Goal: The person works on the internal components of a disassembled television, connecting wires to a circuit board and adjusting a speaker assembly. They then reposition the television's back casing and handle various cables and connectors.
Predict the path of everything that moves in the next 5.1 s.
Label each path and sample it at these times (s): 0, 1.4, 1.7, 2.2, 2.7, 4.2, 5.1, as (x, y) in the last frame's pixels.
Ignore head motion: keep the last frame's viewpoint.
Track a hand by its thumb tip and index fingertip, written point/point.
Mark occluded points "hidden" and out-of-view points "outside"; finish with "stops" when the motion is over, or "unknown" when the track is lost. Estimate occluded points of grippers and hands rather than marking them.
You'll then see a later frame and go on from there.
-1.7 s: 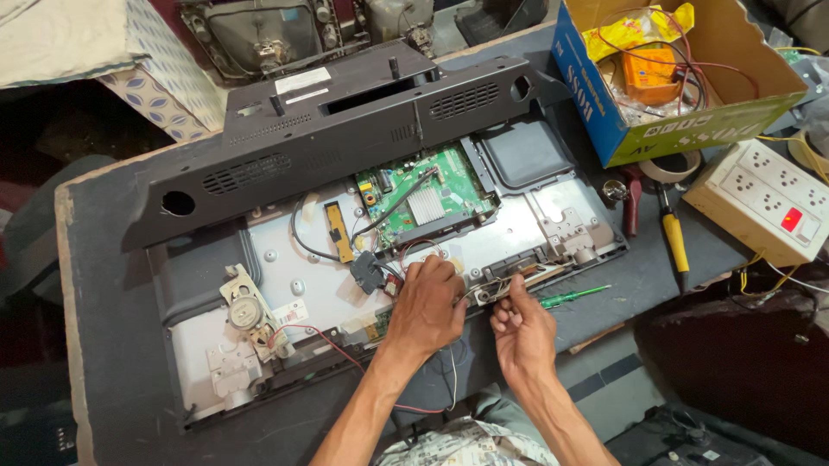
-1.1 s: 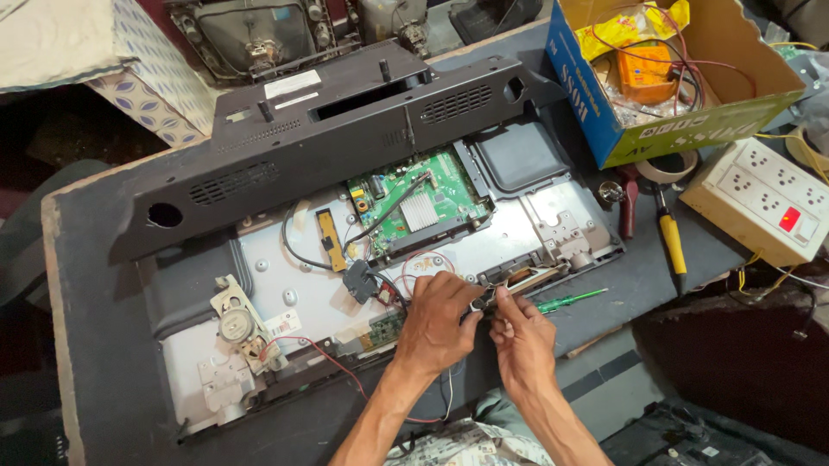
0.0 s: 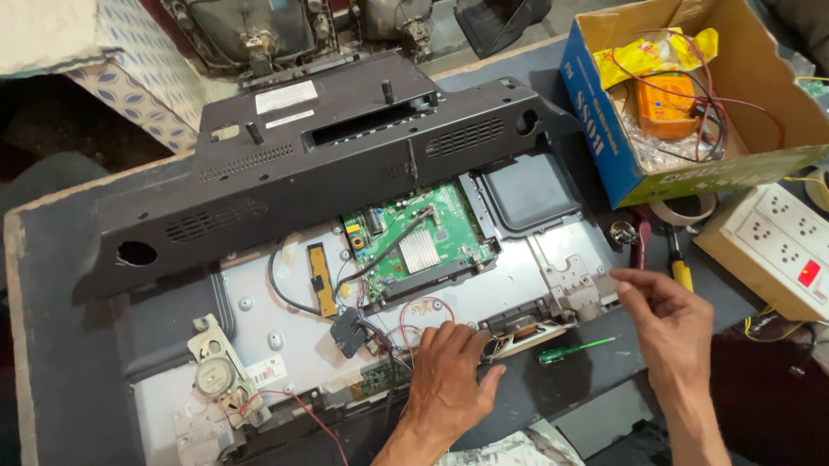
left hand: (500, 373)/(487, 336) (518, 362)/(495, 333) (500, 328)/(498, 333) (499, 332)/(490, 342) (493, 316)/(492, 320) (503, 308)/(501, 309) (491, 345)/(488, 327)
right hand: (621, 284)/(615, 271) (582, 297)/(568, 282) (545, 301)/(536, 303) (514, 330)/(536, 326) (518, 326)/(538, 329) (589, 276)/(553, 274) (522, 326)/(541, 317)

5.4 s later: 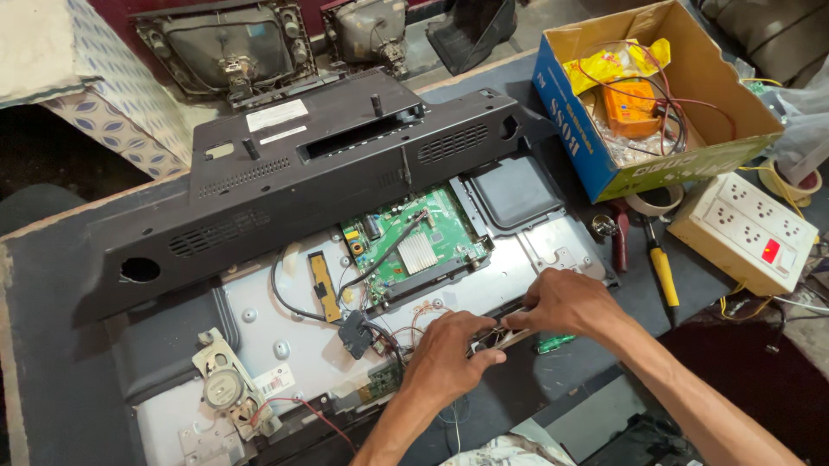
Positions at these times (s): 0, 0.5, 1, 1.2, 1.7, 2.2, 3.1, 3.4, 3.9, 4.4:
small oblong metal speaker: (516, 334) (521, 330) (518, 329) (518, 330) (522, 331) (529, 329) (526, 327) (535, 327) (540, 335) (550, 349)
left hand: (501, 360)/(488, 330) (512, 361)/(494, 326) (511, 375)/(505, 311) (504, 349)/(507, 318) (492, 310)/(494, 310) (518, 329)/(521, 320) (458, 288)/(476, 281) (426, 279)/(444, 272) (436, 384)/(439, 379) (430, 410)/(434, 393)
right hand: (510, 326)/(539, 320) (514, 319)/(539, 310) (517, 349)/(526, 307) (516, 355)/(524, 310) (512, 354)/(524, 315) (512, 354)/(527, 320) (515, 351)/(530, 319) (526, 346)/(542, 312) (535, 357)/(551, 321) (547, 365)/(562, 331)

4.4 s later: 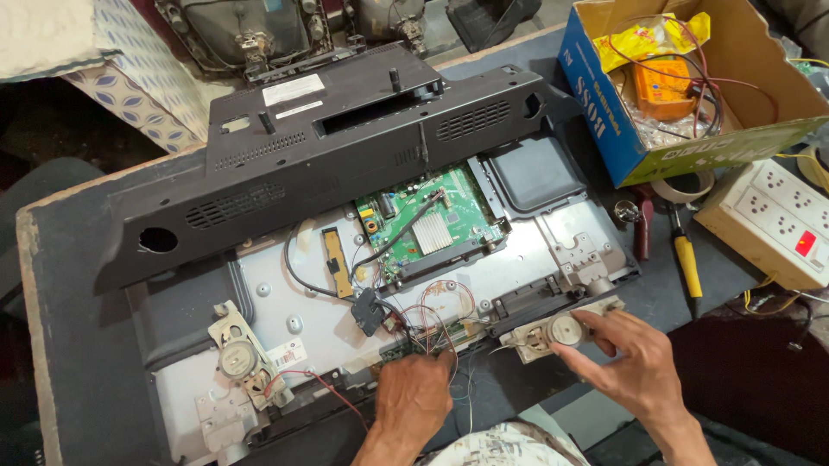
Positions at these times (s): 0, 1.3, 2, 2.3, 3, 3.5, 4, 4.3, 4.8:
small oblong metal speaker: (563, 328) (529, 315) (528, 311) (527, 312) (528, 316) (533, 309) stops
green tester screwdriver: (565, 315) (565, 315) (565, 315) (565, 315) (565, 315) (565, 315) (583, 339) (584, 368) (461, 384)
left hand: (440, 385)/(444, 369) (472, 345)/(461, 346) (496, 346)/(484, 322) (494, 342)/(483, 331) (495, 342)/(486, 324) (493, 339)/(484, 318) (428, 352)/(428, 336) (437, 384)/(433, 382) (443, 405)/(438, 411)
right hand: (560, 343)/(576, 310) (521, 302)/(546, 292) (515, 300)/(548, 293) (519, 302)/(554, 295) (526, 303)/(547, 300) (610, 254)/(613, 259) (581, 346)/(575, 320) (592, 346)/(595, 334) (485, 347)/(489, 337)

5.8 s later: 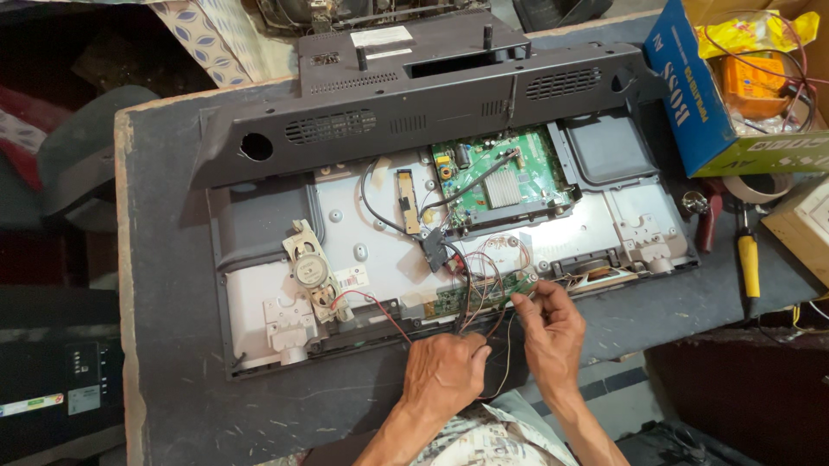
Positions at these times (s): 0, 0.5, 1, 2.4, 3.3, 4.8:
green tester screwdriver: (516, 298) (523, 304) (573, 313) (805, 307) stops
thin red speaker wire: (405, 337) (407, 337) (404, 337) (499, 363) stops
left hand: (487, 350)/(480, 352) (496, 338)/(486, 317) (481, 326)/(479, 326) (700, 327)/(717, 311) (687, 335)/(660, 266) (610, 346)/(612, 318)
right hand: (517, 295)/(523, 289) (527, 308)/(531, 300) (569, 323)/(579, 313) (686, 306)/(672, 299) (729, 283)/(694, 268) (728, 256)/(724, 233)

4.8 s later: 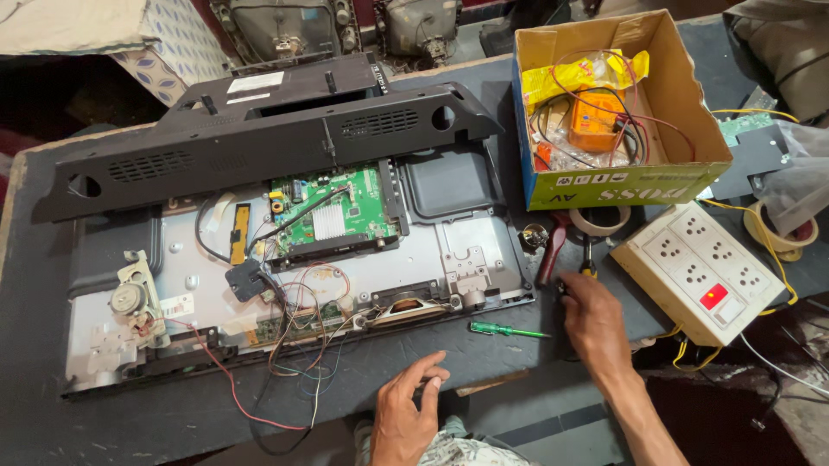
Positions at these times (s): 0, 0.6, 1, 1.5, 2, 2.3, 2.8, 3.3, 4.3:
small oblong metal speaker: (129, 299) (129, 299) (129, 299) (129, 299) (109, 295) (127, 291) (131, 291) (129, 288) (154, 293)
left hand: (434, 382)/(440, 353) (410, 384)/(410, 358) (248, 365)/(243, 342) (137, 315)/(152, 266) (131, 309)/(144, 268) (131, 296)/(133, 273) (129, 291)/(132, 276) (138, 288)/(142, 275) (141, 297)/(148, 282)
right hand: (568, 297)/(563, 273) (617, 304)/(621, 292) (461, 347)/(460, 325) (221, 364)/(214, 327) (157, 323)/(163, 303) (153, 309)/(168, 298) (163, 299)/(170, 297) (139, 290)/(143, 279) (164, 255)/(155, 258)

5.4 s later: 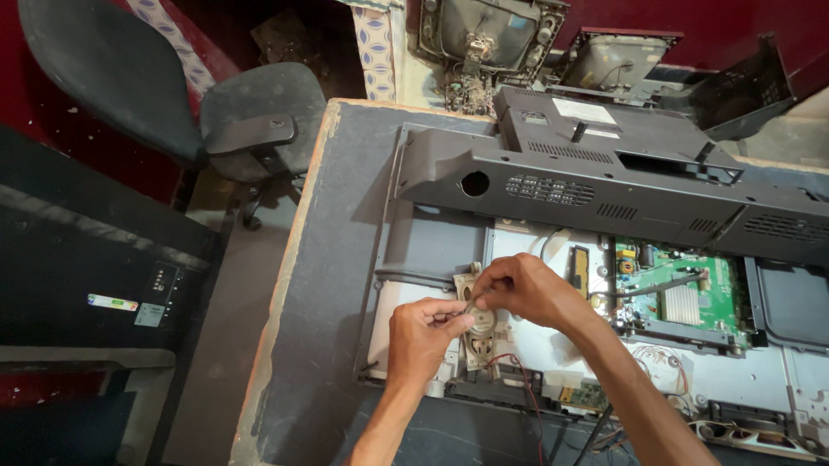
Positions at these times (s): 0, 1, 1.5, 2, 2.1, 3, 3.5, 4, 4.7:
small oblong metal speaker: (478, 321) (477, 321) (480, 318) (487, 315) (487, 315) (495, 333) (513, 343) (532, 380) (528, 393)
thin red speaker wire: (534, 408) (534, 408) (534, 408) (534, 408) (534, 408) (534, 408) (534, 408) (534, 408) (645, 414)
left hand: (472, 321)/(464, 305) (459, 315)/(461, 308) (503, 314)/(508, 298) (491, 323)/(504, 282) (477, 333)/(499, 296) (472, 341)/(507, 316) (506, 353)/(515, 318) (537, 363)/(525, 365) (534, 379)/(515, 373)
right hand: (482, 305)/(478, 296) (518, 277)/(513, 287) (537, 288)/(506, 288) (561, 317)/(530, 305) (589, 347)/(562, 331) outside outside (646, 441)/(663, 411) (621, 395)/(608, 376)

